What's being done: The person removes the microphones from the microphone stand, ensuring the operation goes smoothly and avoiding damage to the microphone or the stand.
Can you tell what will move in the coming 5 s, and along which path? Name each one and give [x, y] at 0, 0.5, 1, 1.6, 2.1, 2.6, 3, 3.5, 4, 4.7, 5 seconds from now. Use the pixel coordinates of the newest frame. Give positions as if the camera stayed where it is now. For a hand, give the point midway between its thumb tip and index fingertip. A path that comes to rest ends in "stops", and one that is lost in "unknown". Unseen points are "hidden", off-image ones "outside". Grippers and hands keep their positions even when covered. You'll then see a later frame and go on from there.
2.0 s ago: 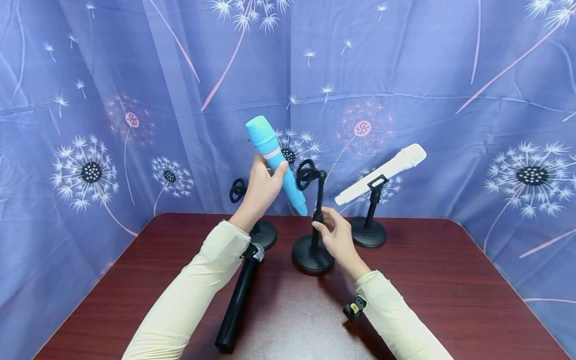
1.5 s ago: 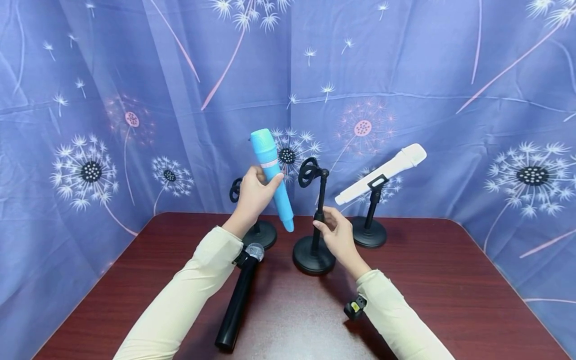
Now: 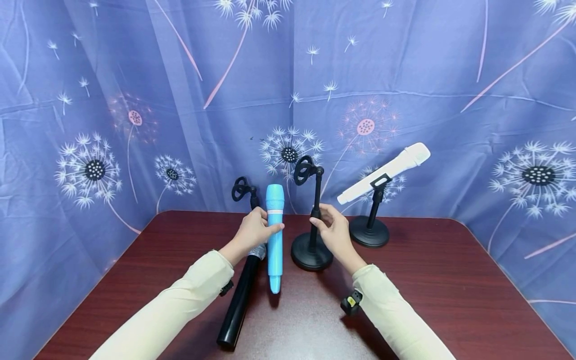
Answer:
blue microphone: [275, 237] [276, 255] [274, 270] [271, 283] [268, 289] [267, 294] [266, 297] stops
black microphone stand with ring holder: [316, 214] [314, 215] [313, 215] [312, 215] [311, 214] [311, 215] [312, 215] [310, 215] [310, 215] [307, 212] [305, 207]
left hand: [278, 223] [280, 239] [281, 256] [278, 270] [279, 271] [278, 277] [278, 279] [277, 279] [276, 280] [272, 273] [271, 265]
right hand: [315, 213] [313, 213] [313, 215] [312, 214] [311, 214] [311, 215] [311, 215] [310, 214] [310, 214] [307, 210] [305, 206]

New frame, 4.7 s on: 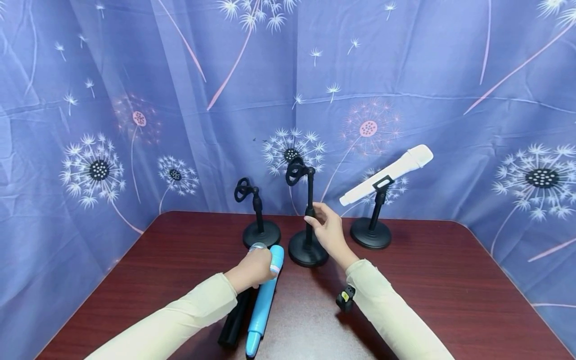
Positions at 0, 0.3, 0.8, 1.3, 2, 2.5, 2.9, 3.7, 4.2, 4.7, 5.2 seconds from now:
black microphone stand with ring holder: [310, 213] [307, 208] [305, 203] stops
left hand: [274, 274] [273, 265] [271, 261] [269, 256] [276, 209] [286, 159] [295, 149] [300, 152] [299, 159] [300, 162] [299, 163]
right hand: [309, 211] [308, 207] [305, 201] [302, 200] stops

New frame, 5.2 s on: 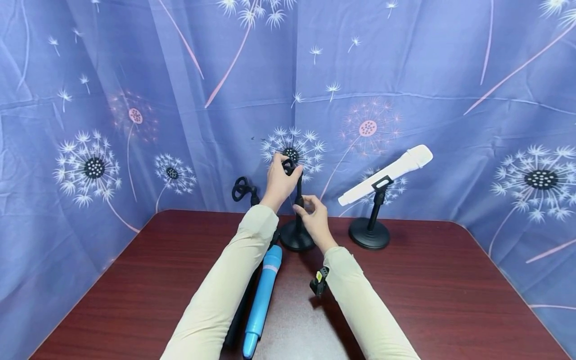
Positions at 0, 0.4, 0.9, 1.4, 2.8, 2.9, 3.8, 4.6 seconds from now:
left hand: [298, 163] [299, 168] [299, 172] [299, 180] [298, 179] [299, 178] [302, 182] [318, 197]
right hand: [299, 202] [299, 202] [299, 202] [299, 201] [333, 217] [339, 216] [387, 202] [386, 198]

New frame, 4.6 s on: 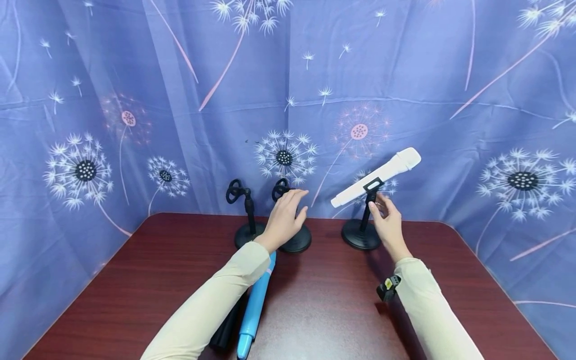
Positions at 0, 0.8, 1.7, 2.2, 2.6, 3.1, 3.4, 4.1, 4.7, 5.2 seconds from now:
white microphone: [377, 177] [375, 177] [373, 179] [366, 179] [357, 180] [348, 183] [341, 186] [327, 190] stops
black microphone stand with clip holder: [366, 213] [366, 214] [363, 216] [357, 217] [349, 220] [340, 223] [334, 226] [326, 232] stops
left hand: [311, 199] [311, 204] [310, 204] [312, 201] [317, 198] [326, 192] [332, 189] stops
right hand: [377, 199] [371, 199] [368, 202] [362, 202] [354, 204] [344, 207] [337, 210] [327, 215] [323, 218] [323, 218]

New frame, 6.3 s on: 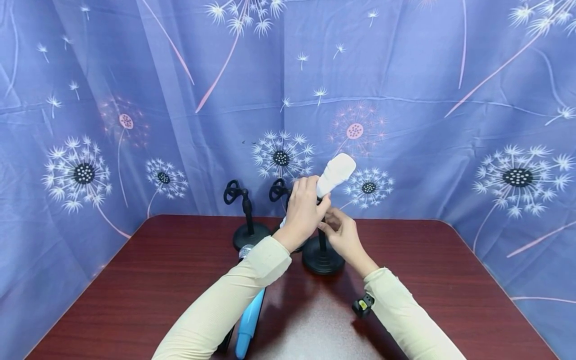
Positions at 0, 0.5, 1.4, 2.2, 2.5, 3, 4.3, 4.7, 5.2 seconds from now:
white microphone: [317, 194] [317, 193] [319, 194] [312, 203] [305, 210] [301, 222] [289, 265] [285, 279] [280, 292]
black microphone stand with clip holder: [322, 233] [322, 232] [324, 230] [335, 225] [336, 224] [334, 224] stops
left hand: [328, 187] [327, 187] [328, 187] [323, 193] [315, 197] [310, 209] [299, 246] [296, 258] [292, 269]
right hand: [321, 218] [322, 218] [324, 219] [337, 211] [338, 210] [336, 210] stops

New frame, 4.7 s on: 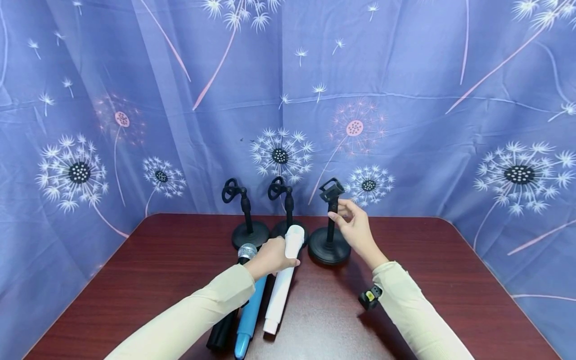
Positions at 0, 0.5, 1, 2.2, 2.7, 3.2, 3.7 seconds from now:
white microphone: [284, 278] [279, 292] [278, 298] stops
left hand: [295, 257] [292, 268] [290, 276] [291, 273] [290, 267] [291, 251] [291, 251]

